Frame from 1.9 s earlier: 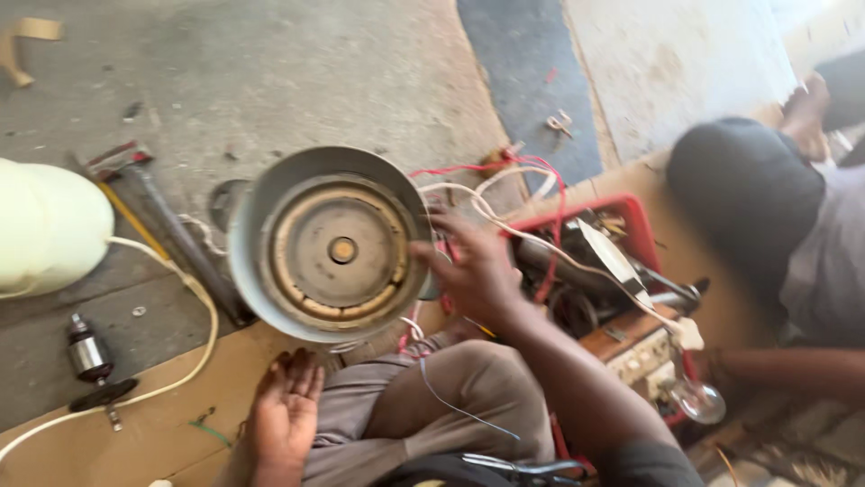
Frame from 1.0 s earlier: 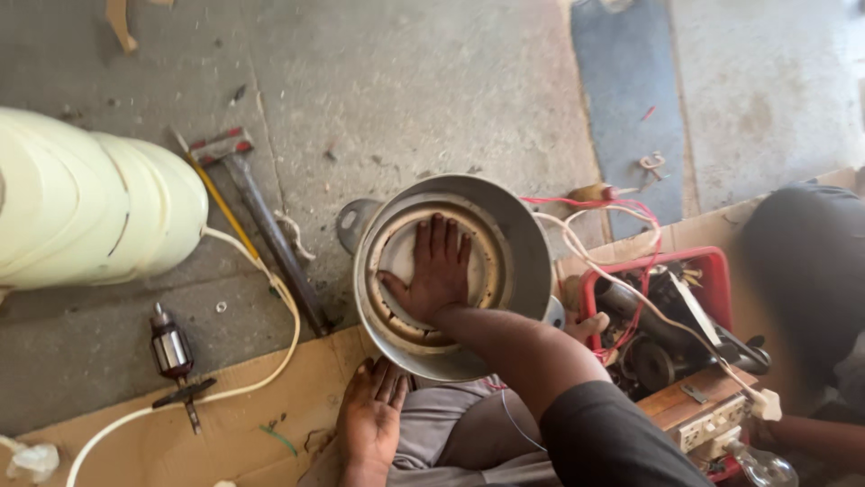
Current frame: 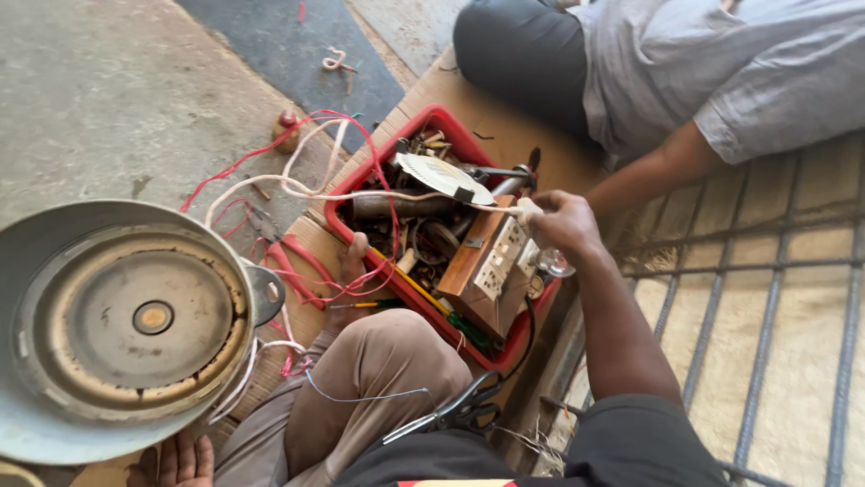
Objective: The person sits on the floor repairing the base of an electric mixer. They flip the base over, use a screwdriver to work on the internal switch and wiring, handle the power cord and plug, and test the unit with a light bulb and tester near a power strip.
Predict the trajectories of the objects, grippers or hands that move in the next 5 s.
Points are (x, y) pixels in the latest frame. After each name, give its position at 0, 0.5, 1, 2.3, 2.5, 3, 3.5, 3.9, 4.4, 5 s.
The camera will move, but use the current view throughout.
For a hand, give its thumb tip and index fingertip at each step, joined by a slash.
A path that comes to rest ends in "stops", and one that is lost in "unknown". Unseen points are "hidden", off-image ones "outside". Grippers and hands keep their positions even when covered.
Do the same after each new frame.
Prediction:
grey electric cooker body: (115, 329) (151, 295) (193, 279) (230, 284) (211, 294) (142, 313) (114, 316) (119, 317) (107, 292) (165, 343)
left hand: (119, 456)/(142, 423) (157, 438)/(171, 412) (181, 423)/(192, 399) (230, 411)/(229, 403) (228, 402)/(210, 396) (168, 427)/(182, 400) (145, 425)/(163, 403) (174, 384)/(151, 382) (149, 308)/(127, 323) outside
right hand: (528, 210)/(533, 195) (396, 222)/(393, 207) (122, 320)/(129, 248) (145, 350)/(156, 263) (133, 354)/(145, 268) (309, 216)/(298, 195) (453, 200)/(464, 176) (447, 205)/(457, 180) (395, 234)/(379, 232) (304, 234)/(254, 248)

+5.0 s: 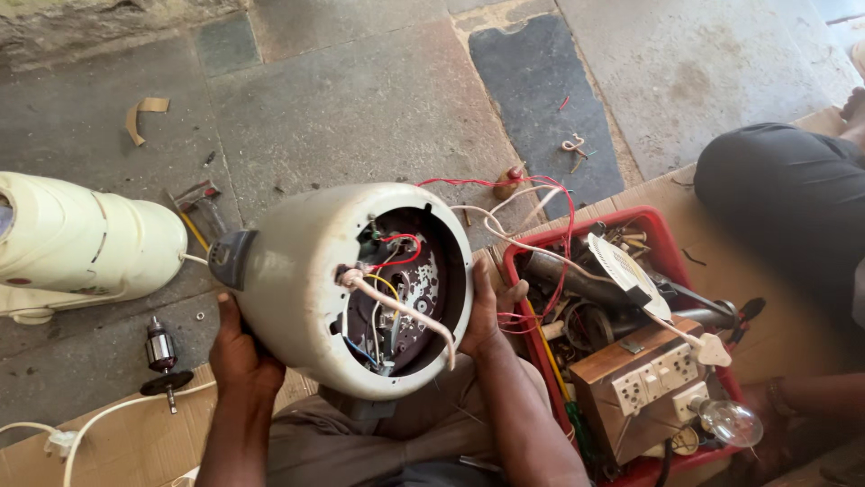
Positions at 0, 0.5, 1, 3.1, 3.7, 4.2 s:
grey electric cooker body: (349, 291) (371, 289) (363, 292) (361, 285) (360, 282) (341, 294)
white braided power cord with plug: (507, 239) (507, 239) (507, 239) (444, 204) (488, 222) (488, 222)
left hand: (216, 293)/(243, 280) (271, 332)/(298, 319) (308, 358)/(314, 343) (347, 320)/(288, 298) (324, 328)/(288, 312) (310, 319)/(270, 314)
right hand: (474, 266)/(435, 259) (434, 308)/(432, 265) (415, 320)/(432, 266) (400, 161)/(403, 165) (362, 313)/(366, 302) (326, 310)/(318, 304)

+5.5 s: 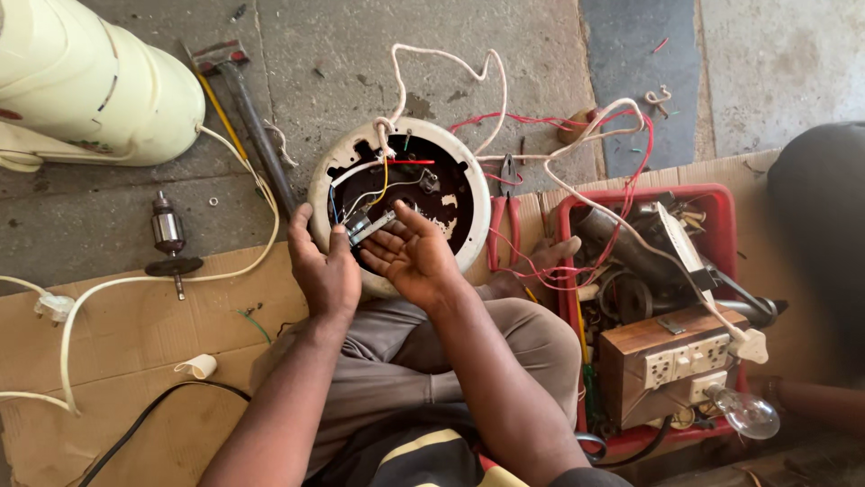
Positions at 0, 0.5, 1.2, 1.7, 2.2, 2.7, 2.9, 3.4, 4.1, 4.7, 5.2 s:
grey electric cooker body: (399, 206) (393, 210) (392, 212) (394, 211) (387, 211) (377, 213) (377, 212) (379, 211) (377, 212) (373, 211) (349, 217)
left hand: (332, 225)/(303, 204) (326, 229)/(303, 206) (325, 234)/(301, 211) (336, 233)/(301, 210) (367, 210)/(355, 209) (375, 211)/(349, 217) (377, 207)/(351, 218) (372, 189)/(356, 221) (359, 185)/(313, 179) (358, 187)/(329, 201) (327, 180)/(332, 190)
right hand: (402, 202)/(371, 212) (407, 199)/(361, 214) (390, 201)/(350, 218) (385, 202)/(359, 212) (401, 193)/(348, 215) (399, 192)/(341, 212) (396, 191)/(337, 215) (395, 191)/(341, 213) (394, 192)/(343, 213) (386, 189)/(334, 214) (641, 274)/(624, 262)

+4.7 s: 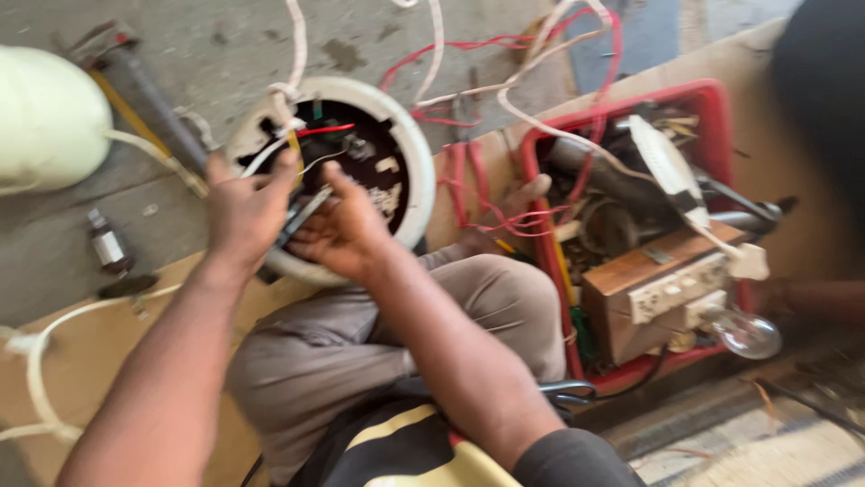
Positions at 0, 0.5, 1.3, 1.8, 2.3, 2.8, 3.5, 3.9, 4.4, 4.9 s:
grey electric cooker body: (327, 179) (305, 190) (305, 189) (305, 188) (304, 192) (305, 194) (339, 184) (338, 182) (338, 183) (315, 195)
white braided power cord with plug: (503, 95) (503, 95) (495, 100) (499, 105) (490, 106) stops
left hand: (288, 159)/(266, 179) (255, 157)/(269, 165) (199, 260)/(206, 255) (209, 288)/(226, 277) (203, 285)/(222, 277) (212, 285)/(234, 267) (250, 264)/(255, 255) (254, 267)/(239, 267) (254, 271)/(241, 272) (238, 281)/(233, 277)
right hand: (320, 155)/(273, 192) (612, 199)/(595, 187) (706, 281)/(749, 250) (652, 331)/(686, 305) (637, 328)/(681, 311) (626, 321)/(668, 310) (641, 312)/(684, 304) (641, 312)/(683, 304) (640, 313)/(681, 305) (636, 339)/(667, 328)

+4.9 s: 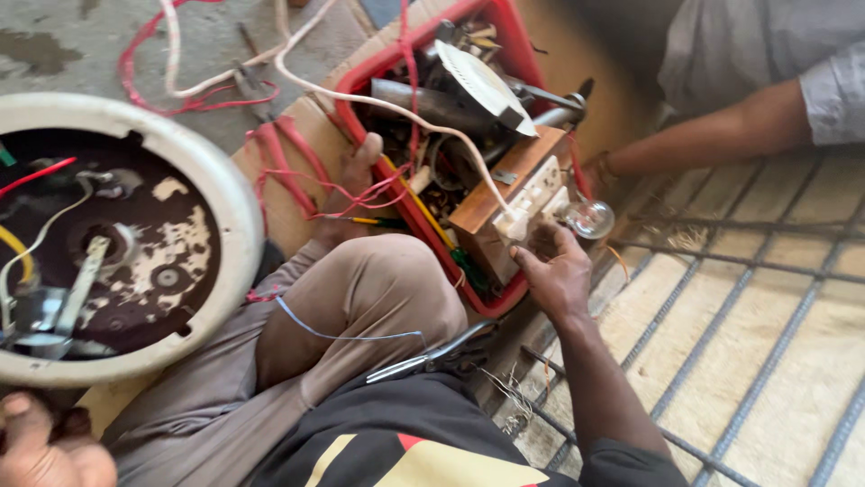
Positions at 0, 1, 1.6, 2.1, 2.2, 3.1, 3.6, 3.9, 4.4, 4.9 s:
grey electric cooker body: (111, 241) (103, 252) (99, 237) (111, 228) (116, 226) (142, 208) (142, 206) (143, 204) (124, 140) (95, 107)
left hand: (53, 391)/(42, 390) (27, 398)/(21, 391) (37, 389)/(34, 409) (50, 376)/(54, 384) (51, 376)/(49, 383) (81, 360)/(70, 356) (95, 359)/(26, 355) (146, 344)/(30, 314) (67, 284)/outside (67, 259)/(43, 247)
right hand: (512, 249)/(532, 228) (531, 248)/(549, 203) (422, 306)/(407, 270) (444, 182)/(393, 197) (427, 194)/(389, 201) (292, 176)/(282, 175) (280, 163)/(271, 181) (263, 161)/(247, 187) (261, 131)/(263, 158) (250, 111)/(229, 96)

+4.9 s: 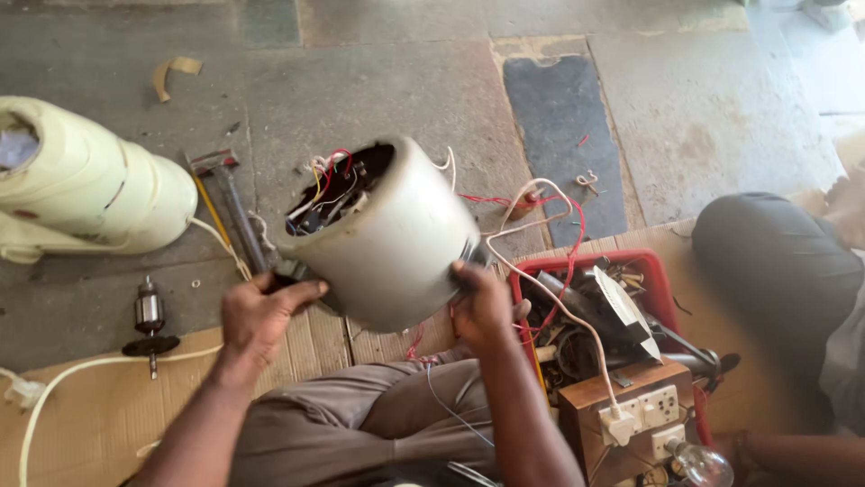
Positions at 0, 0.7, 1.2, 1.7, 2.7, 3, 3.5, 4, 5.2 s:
grey electric cooker body: (381, 233) (375, 258) (325, 252) (309, 261) (359, 251) (349, 254) (331, 259) (311, 263) (336, 258)
long yellow screwdriver with green handle: (540, 396) (540, 396) (540, 396) (540, 396) (540, 346) (534, 345) (527, 349) (593, 365) (487, 233)
small yellow screwdriver with green handle: (494, 370) (494, 370) (494, 370) (494, 370) (494, 370) (494, 370) (494, 370) (494, 370) (529, 311)
left hand: (330, 291)/(320, 281) (334, 332)/(356, 322) (322, 336)/(339, 323) (300, 342)/(316, 328) (332, 327)/(339, 317) (326, 327)/(335, 315) (319, 333)/(327, 323) (312, 334)/(321, 325) (336, 337)/(330, 327)
right hand: (461, 263)/(453, 252) (315, 263)/(310, 214) (430, 353)/(428, 327) outside (568, 370)/(564, 359) (531, 369)/(548, 351) (510, 368)/(512, 377) (598, 371)/(600, 354) (555, 314)/(533, 308)

